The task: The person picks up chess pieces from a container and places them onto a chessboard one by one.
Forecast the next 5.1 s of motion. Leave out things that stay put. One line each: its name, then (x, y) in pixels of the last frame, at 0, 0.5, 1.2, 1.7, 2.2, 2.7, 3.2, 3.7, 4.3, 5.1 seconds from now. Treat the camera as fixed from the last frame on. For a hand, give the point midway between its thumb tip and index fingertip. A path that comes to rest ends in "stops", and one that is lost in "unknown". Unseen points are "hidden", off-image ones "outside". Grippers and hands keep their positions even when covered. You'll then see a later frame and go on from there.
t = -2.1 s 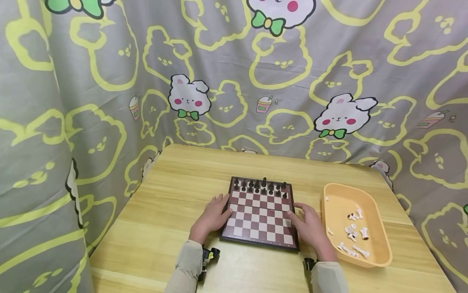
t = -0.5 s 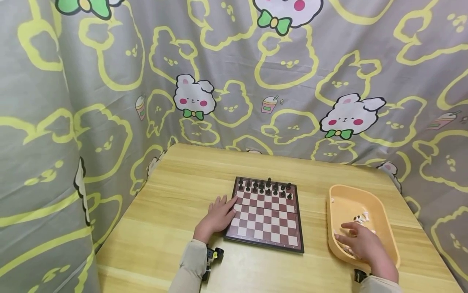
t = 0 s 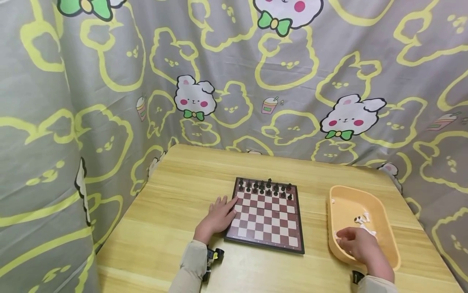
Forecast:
white chess piece: hidden hidden hidden hidden (340, 233) (345, 219) (342, 210) (320, 210) (295, 218) (287, 231)

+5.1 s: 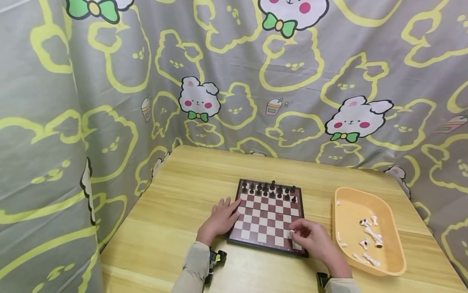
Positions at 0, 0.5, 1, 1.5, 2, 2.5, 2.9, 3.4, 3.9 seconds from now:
white chess piece: (291, 234) (289, 240) stops
right hand: (291, 235) (290, 240) (289, 241) (289, 241) (289, 242) (289, 242) (288, 243) (302, 233) (348, 221)

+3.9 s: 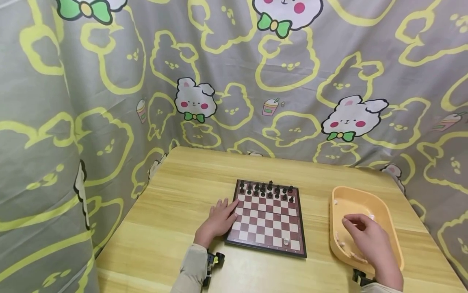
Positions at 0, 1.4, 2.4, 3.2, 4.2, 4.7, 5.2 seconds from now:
white chess pawn: hidden (346, 242) (351, 231) (350, 229) (349, 221) (346, 220) (342, 219)
right hand: (345, 220) (346, 244) (352, 229) (352, 230) (353, 223) (350, 220) (347, 218)

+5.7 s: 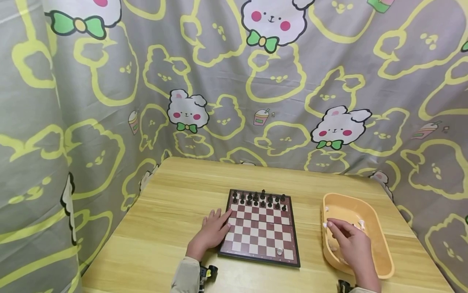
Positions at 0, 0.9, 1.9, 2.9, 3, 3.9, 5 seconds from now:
white chess pawn: (325, 225) (324, 225) (298, 218) (298, 226) (298, 226) (298, 224) (291, 230)
right hand: (330, 224) (328, 223) (301, 216) (302, 223) (301, 225) (301, 223) (295, 228)

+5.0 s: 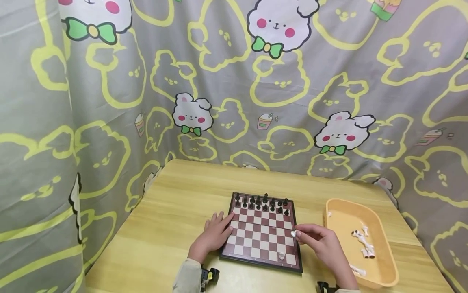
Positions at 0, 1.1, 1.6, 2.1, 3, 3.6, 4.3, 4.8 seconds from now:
white chess pawn: (294, 234) (294, 243) (295, 242) (296, 246) (292, 248) stops
right hand: (298, 232) (296, 242) (297, 239) (298, 244) (293, 250) stops

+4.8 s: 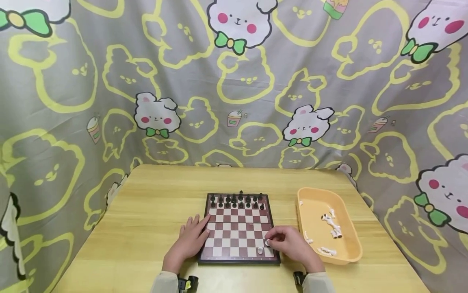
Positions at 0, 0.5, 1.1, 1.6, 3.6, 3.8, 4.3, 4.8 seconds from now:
right hand: (268, 245) (267, 244) (286, 227) (318, 222) (312, 248) stops

